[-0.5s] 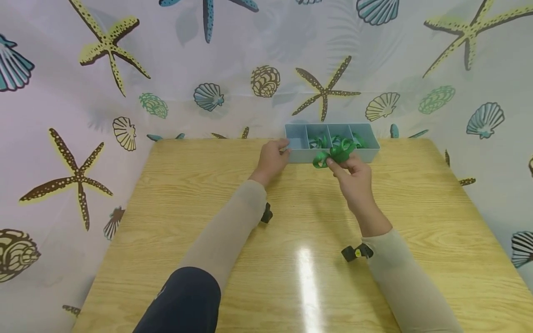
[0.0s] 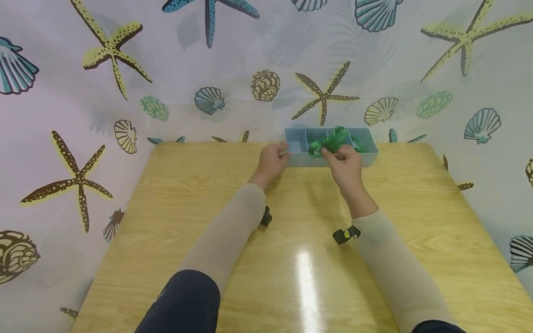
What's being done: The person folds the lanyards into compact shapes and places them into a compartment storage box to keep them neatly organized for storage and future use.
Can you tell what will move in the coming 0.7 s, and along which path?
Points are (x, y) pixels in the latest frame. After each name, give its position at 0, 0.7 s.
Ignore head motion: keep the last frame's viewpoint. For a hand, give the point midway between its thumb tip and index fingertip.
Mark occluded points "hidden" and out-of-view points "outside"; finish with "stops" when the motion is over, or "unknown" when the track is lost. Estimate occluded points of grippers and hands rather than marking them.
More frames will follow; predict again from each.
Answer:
folded green lanyard: (329, 142) (313, 132)
right hand: (327, 158) (312, 143)

